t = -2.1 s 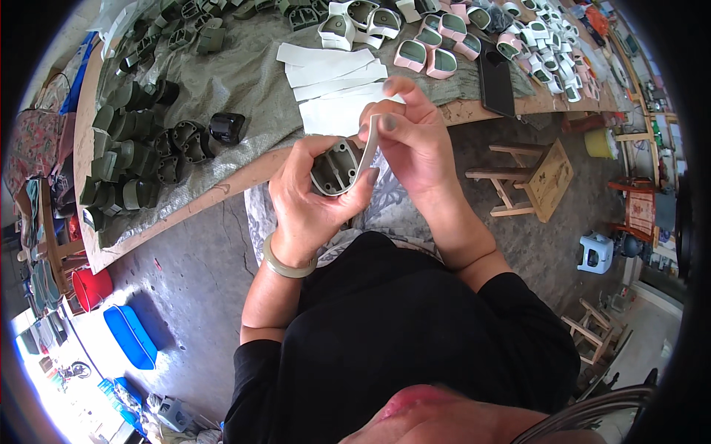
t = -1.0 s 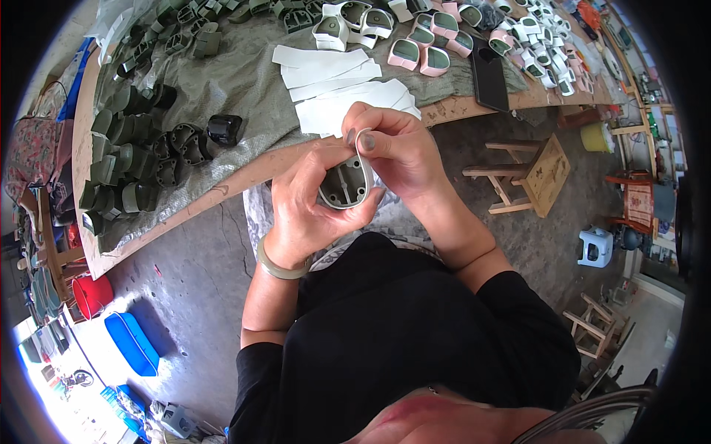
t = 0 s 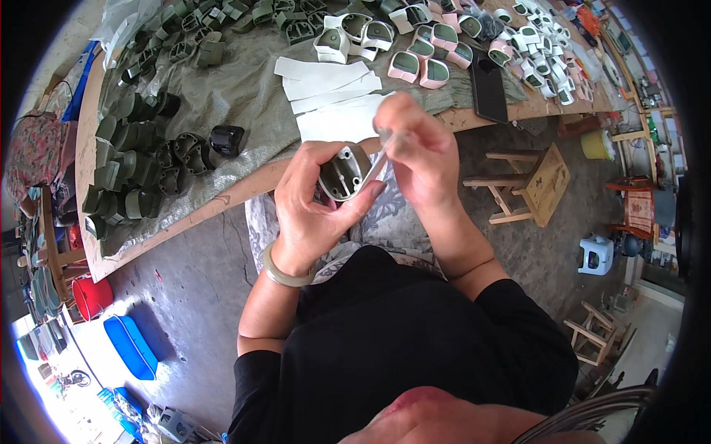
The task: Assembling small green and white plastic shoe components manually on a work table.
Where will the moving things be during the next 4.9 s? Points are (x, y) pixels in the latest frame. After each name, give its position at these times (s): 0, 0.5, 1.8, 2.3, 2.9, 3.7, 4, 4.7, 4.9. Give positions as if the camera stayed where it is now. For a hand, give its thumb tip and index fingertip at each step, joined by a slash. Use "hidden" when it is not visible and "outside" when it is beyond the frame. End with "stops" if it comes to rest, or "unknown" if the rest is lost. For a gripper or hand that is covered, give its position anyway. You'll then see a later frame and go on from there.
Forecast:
green plastic heel block: (344, 173) (347, 186) (314, 195) (322, 199) (416, 31) hidden hidden hidden hidden
white covering strip: (377, 168) (368, 170) (312, 193) (317, 194) (418, 34) hidden hidden hidden hidden
green plastic heel block: hidden hidden hidden hidden hidden hidden hidden (192, 45) (203, 67)
white covering strip: hidden hidden hidden hidden hidden (348, 129) (370, 116) (391, 157) (398, 141)
left hand: (368, 183)/(339, 154) (367, 195)/(361, 158) (335, 207)/(301, 177) (320, 213)/(309, 182) (309, 163)/(308, 146) (345, 136)/(338, 116) (358, 136)/(346, 102) (198, 45)/(194, 29) (182, 73)/(195, 60)
right hand: (386, 155)/(389, 150) (361, 149)/(361, 151) (319, 212)/(329, 178) (337, 202)/(334, 185) (405, 65)/(401, 48) (379, 120)/(373, 108) (398, 112)/(391, 103) (369, 177)/(363, 147) (374, 155)/(370, 142)

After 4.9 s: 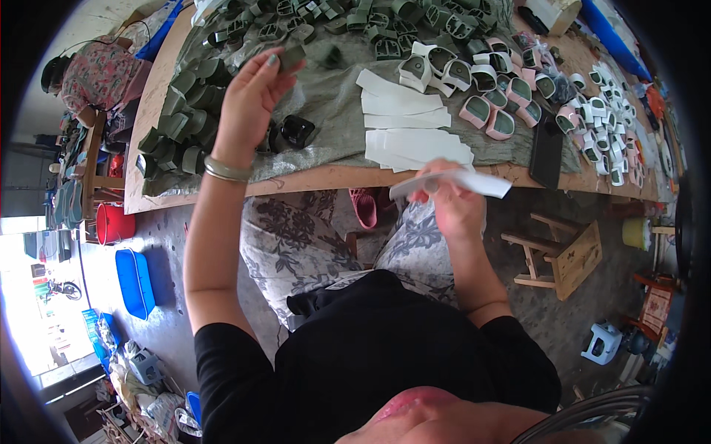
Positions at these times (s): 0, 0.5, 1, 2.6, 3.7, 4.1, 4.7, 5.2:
green plastic heel block: (290, 58) (333, 171) (331, 183) (337, 186) (346, 179) (341, 183) (357, 209) (351, 204)
white covering strip: (450, 181) (415, 166) (392, 168) (407, 174) (389, 159) (382, 169) (383, 189) (374, 192)
green plastic heel block: (329, 55) (344, 68) stops
left hand: (269, 57)/(283, 48) (284, 149)/(335, 145) (289, 168)/(337, 162) (361, 209)/(306, 153) (346, 203)/(310, 149) (362, 212)/(299, 163) (368, 240)/(308, 178) (351, 235)/(313, 148)
right hand: (426, 188)/(425, 174) (388, 174)/(384, 164) (361, 177)/(361, 162) (378, 183)/(371, 173) (375, 175)/(370, 165) (376, 177)/(385, 181) (392, 177)/(379, 174) (376, 196)/(368, 185)

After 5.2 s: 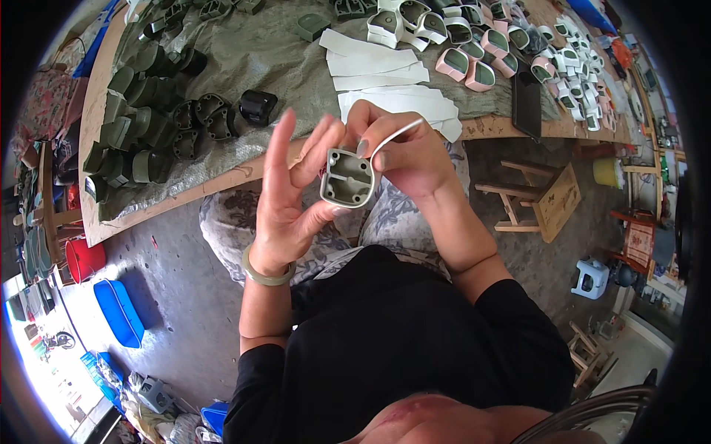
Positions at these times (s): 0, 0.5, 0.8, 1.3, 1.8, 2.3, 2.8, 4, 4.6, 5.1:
green plastic heel block: (348, 179) (336, 164) (333, 172) (339, 188) (331, 189) (352, 211) (346, 210) (345, 205) (333, 173) (331, 167)
white covering strip: (373, 161) (371, 158) (364, 170) (376, 176) (371, 194) (384, 196) (379, 198) (373, 196) (330, 172) (327, 165)
left hand: (354, 216)/(288, 120) (385, 203)/(314, 150) (386, 196)/(329, 149) (377, 201)/(333, 169) (366, 204)/(325, 167) (392, 226)/(350, 191) (388, 226)/(343, 195) (366, 216)/(355, 180) (352, 191)/(324, 150) (353, 186)/(319, 145)
right hand: (379, 166)/(366, 154) (359, 168)/(361, 153) (363, 181)/(359, 166) (394, 149)/(379, 142) (474, 102)/(428, 85) (393, 164)/(384, 167) (389, 171)/(376, 172) (367, 201)/(363, 195) (343, 197)/(344, 155) (348, 182)/(345, 146)

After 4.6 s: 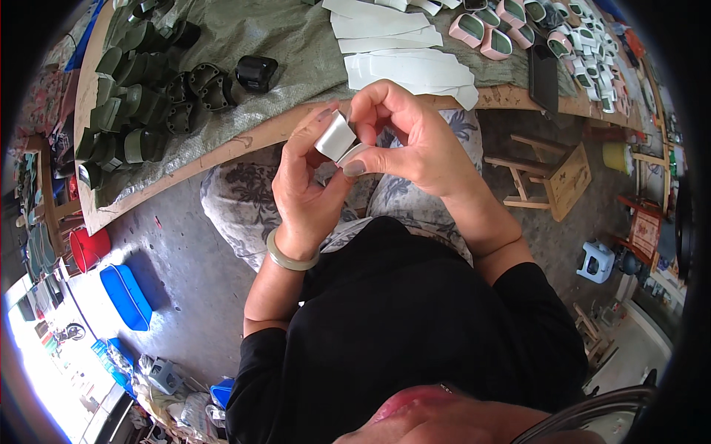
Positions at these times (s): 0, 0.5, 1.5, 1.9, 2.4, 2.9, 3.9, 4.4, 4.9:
green plastic heel block: (340, 139) (338, 133) (354, 145) (480, 6) hidden hidden hidden hidden hidden
white covering strip: (337, 138) (333, 130) (348, 138) outside hidden hidden hidden hidden hidden
white covering strip: hidden hidden (458, 88) (458, 88) (407, 77) (481, 40) (307, 266) (347, 282) (303, 217)
left hand: (361, 159)/(329, 115) (362, 153)/(324, 109) (348, 159)/(337, 126) (340, 143)/(309, 79) (372, 163)/(362, 179) (393, 169)/(387, 138) (177, 281)/(147, 181) (335, 169)/(354, 150) (278, 162)/(295, 157)
right hand: (352, 166)/(352, 119) (356, 148)/(353, 109) (366, 151)/(361, 118) (480, 23)/(483, 17) (409, 85)/(409, 64) (487, 43)/(482, 30) (326, 174)/(323, 123) (341, 195)/(335, 160) (332, 194)/(334, 199)

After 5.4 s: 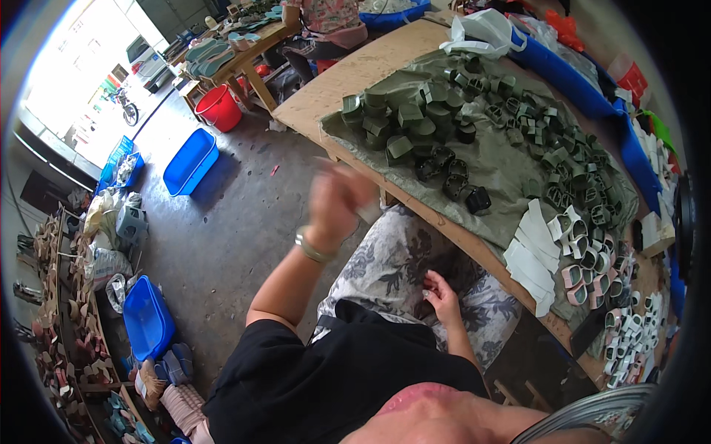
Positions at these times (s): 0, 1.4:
white covering strip: (358, 200) (439, 119)
left hand: (340, 188)/(360, 215) (437, 262)/(445, 270)
right hand: (423, 295)/(427, 277) (471, 116)/(462, 87)

